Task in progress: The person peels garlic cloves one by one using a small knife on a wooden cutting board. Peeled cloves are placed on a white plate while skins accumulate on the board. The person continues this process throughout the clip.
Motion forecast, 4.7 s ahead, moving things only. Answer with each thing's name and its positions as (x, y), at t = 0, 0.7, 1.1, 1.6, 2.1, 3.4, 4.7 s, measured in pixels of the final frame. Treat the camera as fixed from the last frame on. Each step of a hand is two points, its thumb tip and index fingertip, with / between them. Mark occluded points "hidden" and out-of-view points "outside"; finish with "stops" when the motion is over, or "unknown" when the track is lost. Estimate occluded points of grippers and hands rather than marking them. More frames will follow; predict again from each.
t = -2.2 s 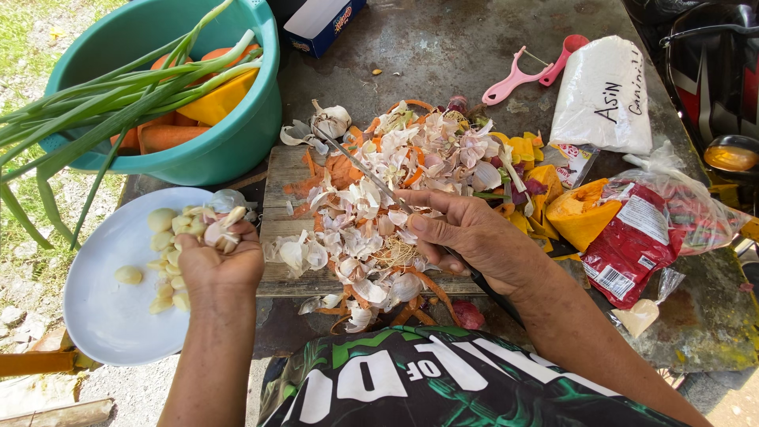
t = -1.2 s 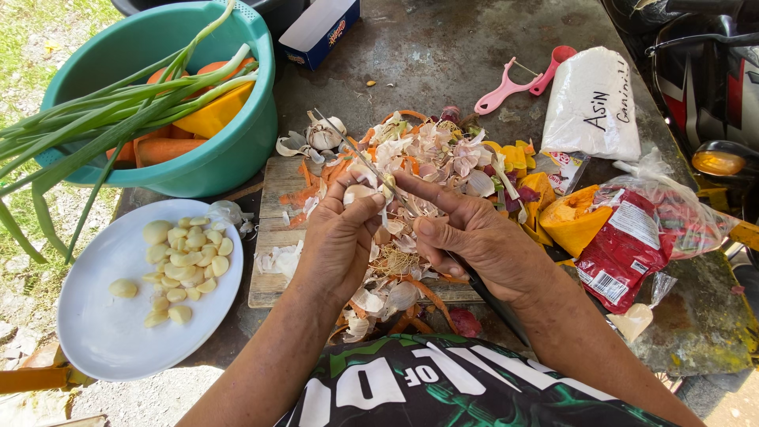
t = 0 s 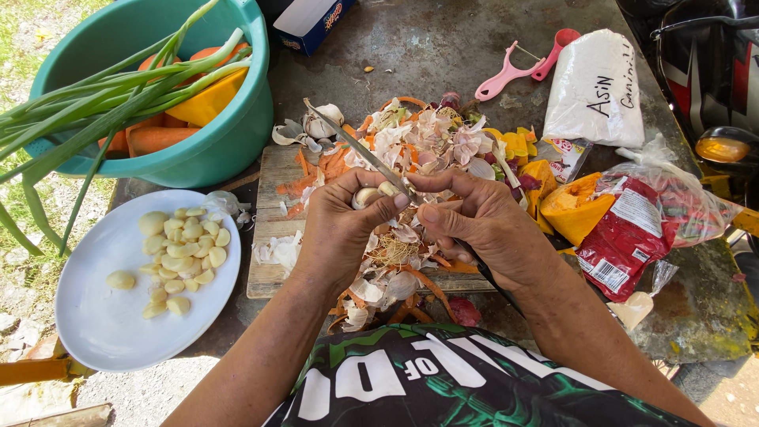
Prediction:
black-handled knife: (417, 202) (430, 204) (424, 207) (442, 205) (445, 203) (426, 204) (431, 205)
handful of unpeeled garlic cloves: (368, 197) (372, 196) (377, 198) (384, 199) (381, 198) (380, 212) (376, 195)
garlic clove: (389, 190) (404, 191) (406, 188) (409, 185) (397, 181) (393, 180) (400, 177)
left hand: (402, 202)/(396, 192) (402, 200)/(400, 179) (392, 198)/(399, 189) (399, 191)/(408, 179) (391, 182)/(396, 166) (385, 182)/(386, 174) (391, 186)/(397, 172)
right hand: (425, 213)/(409, 187) (446, 193)/(431, 193) (405, 220)/(415, 192) (446, 181)/(436, 184) (448, 183)/(420, 163) (433, 198)/(407, 179) (440, 194)/(423, 183)

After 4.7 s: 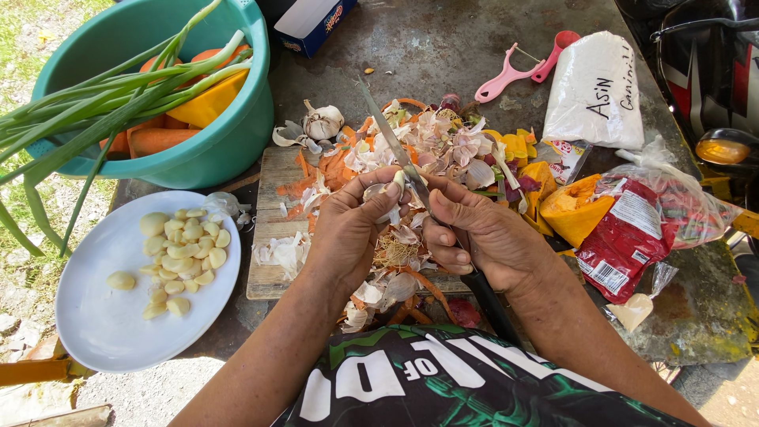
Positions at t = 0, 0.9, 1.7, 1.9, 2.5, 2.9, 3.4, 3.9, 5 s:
black-handled knife: (432, 206) (429, 212) (355, 217) (332, 212) (386, 211) (412, 204) (435, 201) (467, 203) (429, 211)
handful of unpeeled garlic cloves: (377, 197) (377, 198) (296, 209) (234, 226) (305, 216) (366, 185) (355, 186) hidden hidden
garlic clove: (401, 179) (405, 185) (270, 177) (207, 208) hidden hidden hidden hidden hidden
left hand: (392, 187)/(398, 173) (395, 184)/(400, 173) (255, 184)/(281, 188) (193, 217)/(216, 208) (291, 181)/(298, 170) (376, 185)/(384, 167) (366, 175)/(371, 179) (396, 243)/(397, 233) (389, 178)/(393, 185)
right hand: (441, 196)/(424, 184) (429, 205)/(411, 188) (348, 211)/(324, 195) (333, 211)/(314, 196) (378, 197)/(353, 182) (429, 183)/(413, 210) (442, 171)/(396, 186) (459, 178)/(430, 182) (430, 218)/(409, 175)

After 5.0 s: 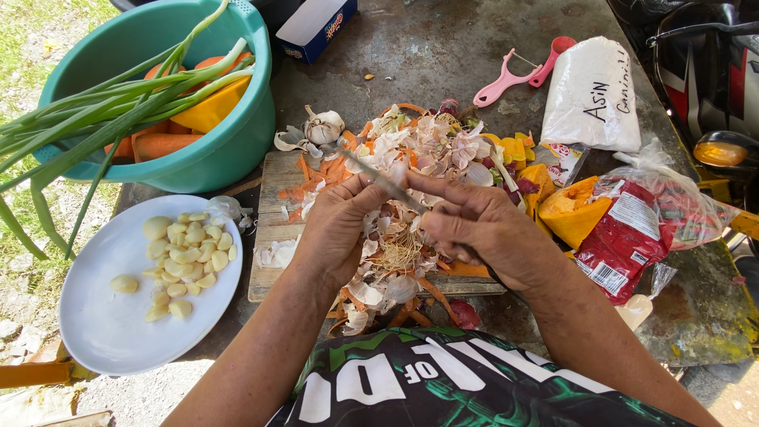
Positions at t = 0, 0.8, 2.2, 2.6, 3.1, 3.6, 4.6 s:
black-handled knife: (429, 213) (417, 209) (459, 219) (437, 214) stops
handful of unpeeled garlic cloves: hidden (377, 223) (371, 210) (369, 202) (360, 196) stops
left hand: (389, 181)/(393, 188) (382, 180)/(387, 179) (400, 193)/(403, 181) stops
right hand: (430, 220)/(409, 178) (417, 232)/(399, 175) (448, 193)/(431, 164) (438, 205)/(410, 179) (449, 204)/(420, 187) (446, 210)/(416, 188) (457, 207)/(425, 184)

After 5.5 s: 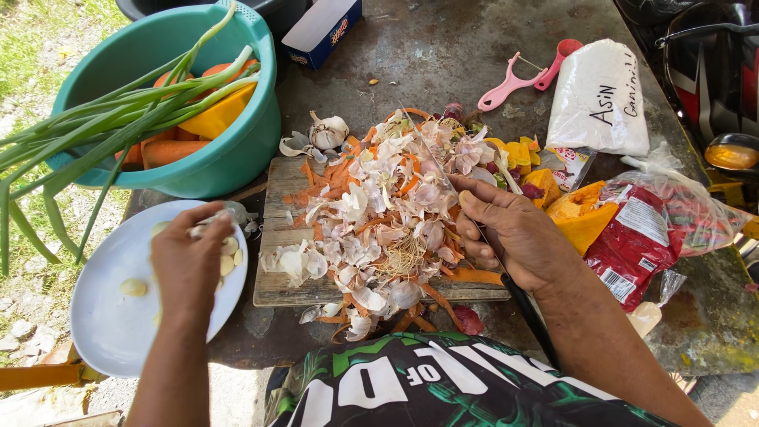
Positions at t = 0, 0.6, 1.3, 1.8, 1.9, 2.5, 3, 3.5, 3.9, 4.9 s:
black-handled knife: (472, 218) (447, 216) (453, 212) (456, 215) (460, 218) (430, 211) (420, 208) (460, 229) (439, 219) (448, 225)
handful of unpeeled garlic cloves: (204, 228) (330, 195) (408, 187) (400, 196) (397, 194) hidden hidden (410, 210) (403, 220) (378, 203)
garlic clove: hidden hidden (408, 177) (404, 178) (400, 180) hidden hidden (420, 199) (416, 197) (403, 190)
left hand: (228, 216)/(223, 205) (334, 205)/(337, 160) (406, 193)/(410, 173) (384, 175)/(404, 171) (402, 185)/(409, 169) (412, 195)/(420, 187) (411, 210)/(414, 204) (427, 214)/(421, 184) (428, 221)/(428, 206) (411, 208)/(396, 175)
right hand: (470, 199)/(449, 183) (441, 212)/(434, 199) (450, 201)/(428, 174) (454, 198)/(428, 176) (455, 198)/(433, 168) (429, 223)/(416, 179) (426, 220)/(421, 198) (454, 201)/(432, 190) (442, 222)/(428, 202) (447, 205)/(421, 190)

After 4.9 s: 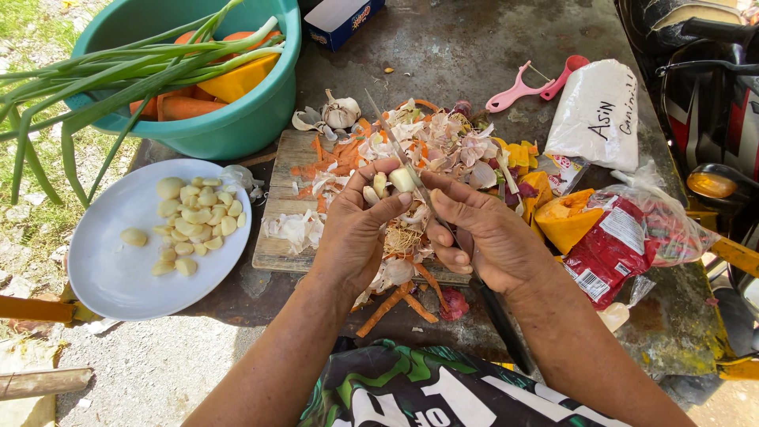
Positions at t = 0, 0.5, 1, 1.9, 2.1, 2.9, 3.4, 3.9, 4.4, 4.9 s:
black-handled knife: (441, 218) (438, 207) (425, 209) (419, 209) (417, 206) (418, 206) (433, 205) (429, 206) (422, 196) (424, 201)
handful of unpeeled garlic cloves: (376, 189) (365, 181) (362, 182) (348, 184) (348, 185) (344, 187) (317, 185) (186, 207) (349, 188) (361, 177)
garlic clove: (402, 179) (399, 171) (391, 168) (378, 171) (377, 171) (375, 171) (340, 168) (202, 191) hidden hidden
left hand: (407, 197)/(396, 164) (389, 182)/(384, 163) (384, 182)/(380, 163) (390, 185)/(374, 165) (388, 185)/(373, 166) (383, 185)/(369, 168) (329, 171)/(336, 158) (205, 194)/(191, 181) (347, 160)/(362, 141) (388, 177)/(377, 159)
right hand: (443, 198)/(419, 181) (437, 186)/(411, 166) (426, 191)/(402, 166) (416, 185)/(389, 167) (418, 181)/(393, 167) (413, 180)/(391, 166) (422, 166)/(403, 158) (415, 180)/(403, 176) (413, 184)/(411, 173) (415, 181)/(394, 159)

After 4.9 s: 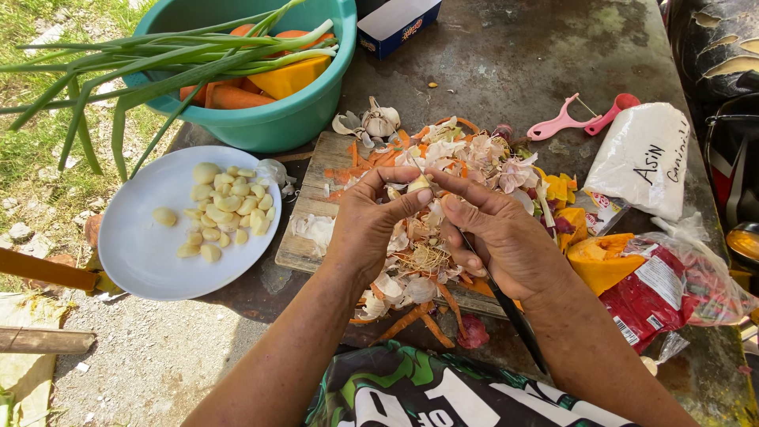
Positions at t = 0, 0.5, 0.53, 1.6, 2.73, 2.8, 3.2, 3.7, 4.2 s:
garlic clove: (419, 185) (415, 177) (415, 177) (396, 183) (417, 175) (416, 175) (418, 185) (415, 183) (410, 180)
left hand: (424, 197)/(414, 177) (404, 184)/(413, 168) (402, 183)/(412, 169) (411, 193)/(407, 172) (404, 187)/(405, 181) (403, 187)/(405, 182) (409, 189)/(413, 189) (410, 191)/(409, 181) (400, 182)/(405, 177)
right hand: (453, 205)/(432, 179) (471, 184)/(454, 181) (471, 184)/(453, 180) (457, 209)/(435, 186) (458, 198)/(434, 169) (456, 198)/(432, 172) (454, 190)/(427, 186) (446, 202)/(420, 181) (446, 200)/(429, 177)

